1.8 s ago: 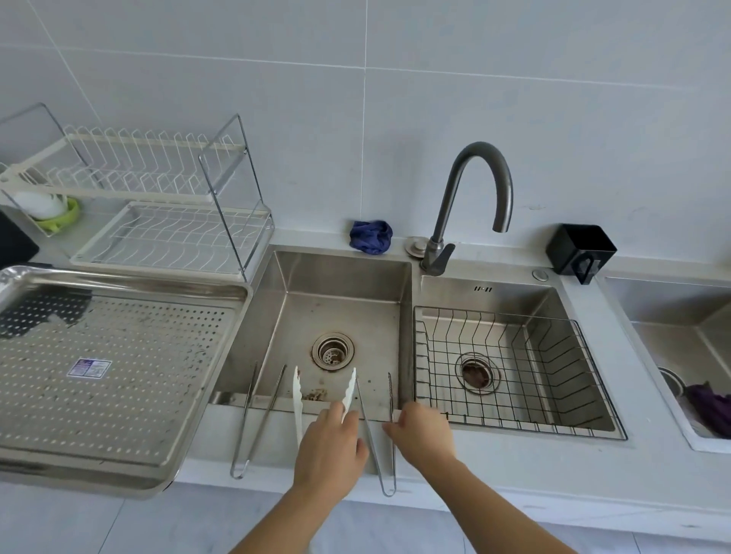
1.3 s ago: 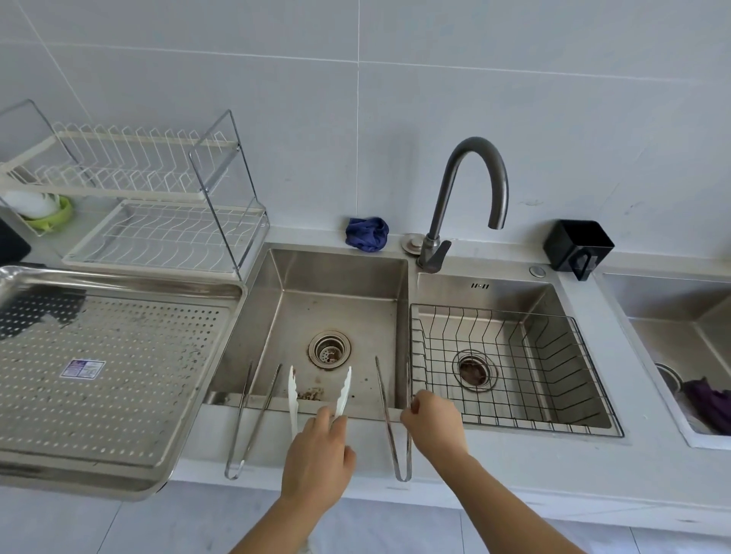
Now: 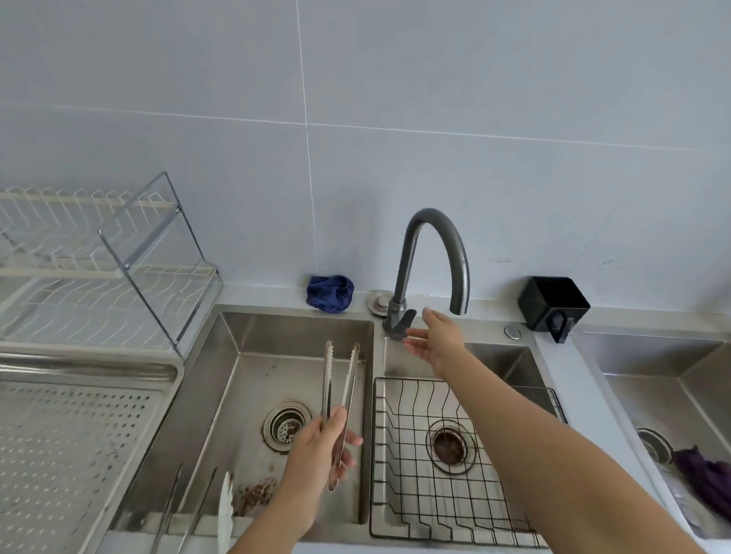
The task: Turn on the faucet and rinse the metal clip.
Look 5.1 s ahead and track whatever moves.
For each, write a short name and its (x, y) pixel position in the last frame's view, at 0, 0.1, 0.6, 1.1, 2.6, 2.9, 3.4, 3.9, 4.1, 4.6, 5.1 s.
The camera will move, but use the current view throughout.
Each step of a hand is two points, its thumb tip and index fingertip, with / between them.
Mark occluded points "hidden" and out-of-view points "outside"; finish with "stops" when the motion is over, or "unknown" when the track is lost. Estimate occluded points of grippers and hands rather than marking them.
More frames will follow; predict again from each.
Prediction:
metal tongs: (338, 414) (338, 407) (350, 398) (350, 403) (364, 415) (370, 416) (373, 414) (397, 405) (399, 407) (405, 402) (404, 404)
left hand: (347, 413)/(352, 424) (346, 407)/(350, 413) (357, 399)/(361, 409) (358, 411)/(362, 418) (372, 425)/(378, 429) (379, 427)/(382, 435) (382, 425)/(385, 435) (405, 418)/(408, 435) (408, 416)/(413, 416) (409, 413)/(418, 422) (406, 416)/(412, 429)
right hand: (422, 311)/(421, 313) (416, 303)/(412, 311) (409, 313)/(405, 321) (408, 316)/(404, 324) (414, 319)/(412, 322) (413, 318)/(412, 320) (417, 326)/(414, 327) (417, 356)/(405, 380) (413, 363)/(407, 383) (413, 369)/(407, 385) (414, 370)/(410, 385)

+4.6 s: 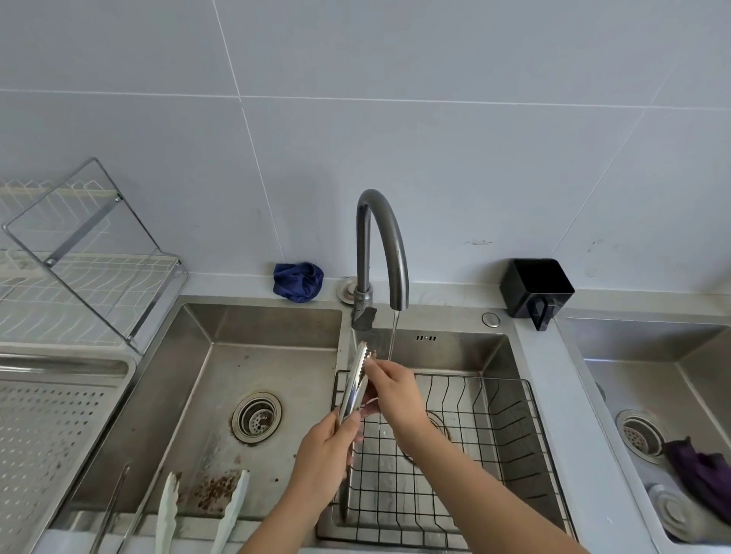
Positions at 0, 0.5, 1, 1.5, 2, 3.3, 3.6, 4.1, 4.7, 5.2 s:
metal tongs: (351, 402) (350, 404) (353, 403) (357, 405) (362, 399) (358, 396) (366, 395) (371, 389) (366, 393) (371, 397)
left hand: (355, 414)/(366, 422) (352, 417)/(359, 430) (355, 415)/(365, 419) (357, 416)/(366, 424) (360, 413)/(364, 432) (359, 385)/(372, 383) (360, 379)/(375, 374) (372, 379)/(376, 368) (356, 383)/(368, 376) (357, 390)/(373, 391)
right hand: (365, 365)/(357, 383) (367, 366)/(360, 382) (372, 362)/(364, 371) (377, 371)/(366, 372) (385, 359)/(375, 365) (372, 356)/(369, 364) (376, 368)/(381, 369) (389, 343)/(385, 355) (388, 334)/(380, 355) (389, 339)/(376, 343)

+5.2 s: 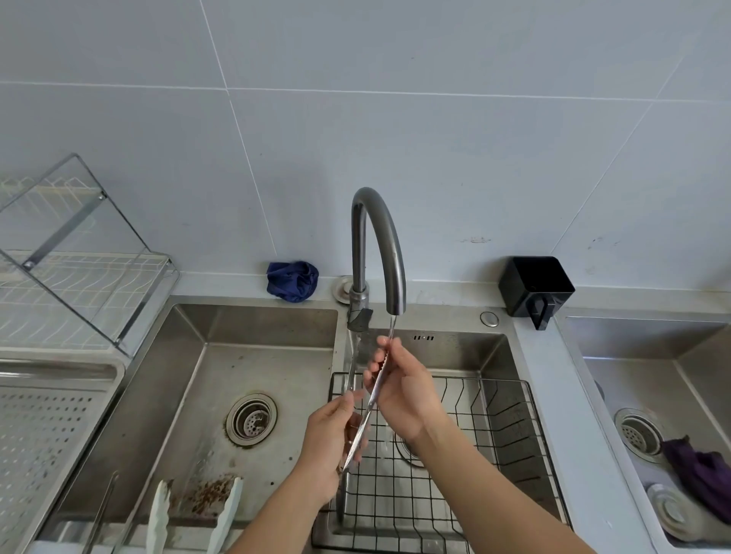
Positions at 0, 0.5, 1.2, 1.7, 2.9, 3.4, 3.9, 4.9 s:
metal tongs: (368, 402) (365, 388) (375, 384) (353, 405) (357, 405) (357, 411) (363, 408) (393, 382)
left hand: (354, 395)/(370, 395) (357, 375)/(373, 383) (379, 384)/(401, 400) (354, 410)/(378, 417) (367, 407)/(367, 426) (360, 403)/(370, 422) (351, 387)/(371, 416) (386, 373)/(405, 403)
right hand: (386, 342)/(373, 346) (365, 364)/(358, 374) (396, 345)/(392, 349) (372, 348)/(362, 359) (384, 343)/(375, 357) (389, 345)/(374, 356) (382, 353)/(372, 350) (412, 353)/(402, 362)

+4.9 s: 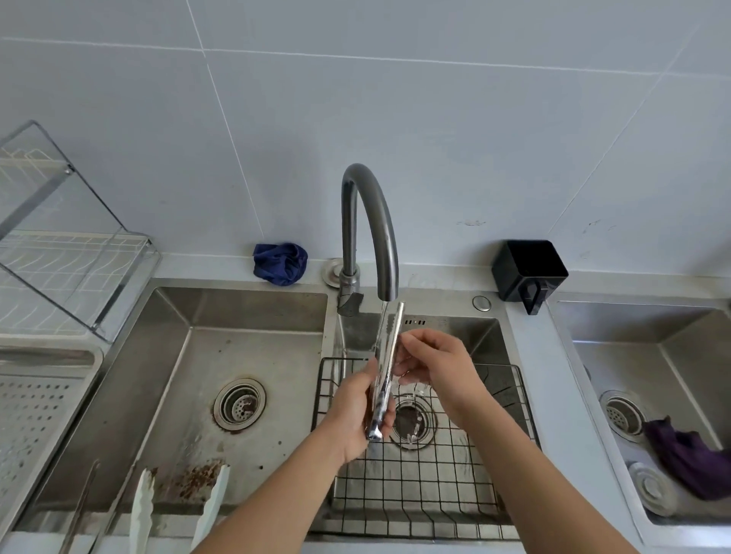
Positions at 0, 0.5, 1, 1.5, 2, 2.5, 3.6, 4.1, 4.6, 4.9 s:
metal tongs: (384, 369) (376, 344) (355, 321) (338, 314) (354, 343) (378, 367) (366, 347) (351, 349) (339, 334) (357, 342)
left hand: (377, 359)/(395, 390) (371, 331)/(378, 322) (368, 333)/(366, 320) (351, 332)/(341, 322) (364, 347)/(359, 332) (385, 333)/(380, 340) (349, 302)/(359, 305) (339, 298)/(336, 301) (306, 286)/(322, 294) (322, 291)/(335, 291)
right hand: (404, 339)/(393, 349) (388, 346)/(384, 326) (376, 345)/(366, 359) (372, 355)/(365, 339) (362, 367)/(370, 352) (396, 410)/(398, 397) (348, 384)/(353, 377) (349, 377)/(345, 354) (342, 360)/(340, 327) (356, 375)/(366, 358)

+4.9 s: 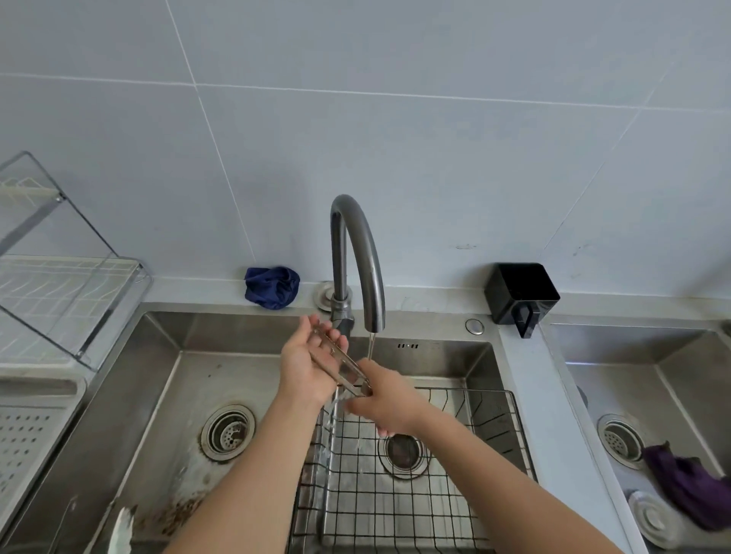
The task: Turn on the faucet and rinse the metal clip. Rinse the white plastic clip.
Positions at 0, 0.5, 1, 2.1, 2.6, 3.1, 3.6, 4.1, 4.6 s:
metal tongs: (346, 371) (378, 397) (376, 414) (419, 428) (449, 475) (463, 495) stops
white plastic tongs: (121, 535) (121, 535) (121, 535) (121, 535) (121, 535) (121, 535) (121, 535) outside outside
left hand: (311, 318)/(324, 318) (352, 341)/(366, 348) (354, 350)/(364, 350) (335, 506)/(327, 457) (328, 518)/(323, 467) (334, 497)/(324, 449) (213, 544)/(194, 533) outside outside/(194, 542)
right hand: (345, 405)/(356, 387) (373, 425)/(373, 408) (372, 426)/(376, 401) (413, 424)/(410, 435) (436, 484)/(458, 441) (390, 497)/(398, 471) (351, 508)/(356, 492) (344, 506)/(351, 487) (344, 508)/(351, 487)

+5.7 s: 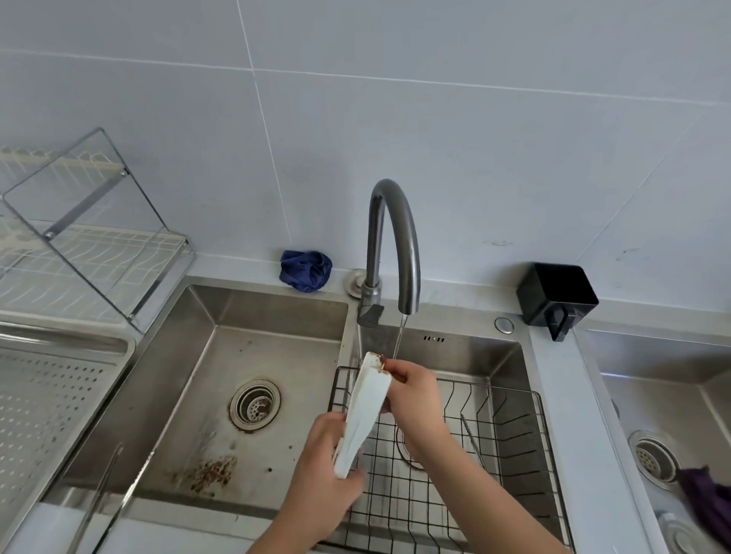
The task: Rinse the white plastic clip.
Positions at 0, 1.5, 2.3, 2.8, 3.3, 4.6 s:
white plastic tongs: (361, 417) (355, 405) (359, 393) (359, 379) (360, 377) (361, 387)
left hand: (366, 469)/(366, 432) (350, 455)/(360, 447) (347, 430)/(353, 428) (345, 400)/(340, 409) (349, 380)/(345, 396) (354, 405)/(336, 428)
right hand: (374, 371)/(365, 383) (368, 391)/(373, 364) (361, 397)/(368, 374) (402, 358)/(392, 360) (366, 395)/(372, 388) (386, 347)/(382, 336)

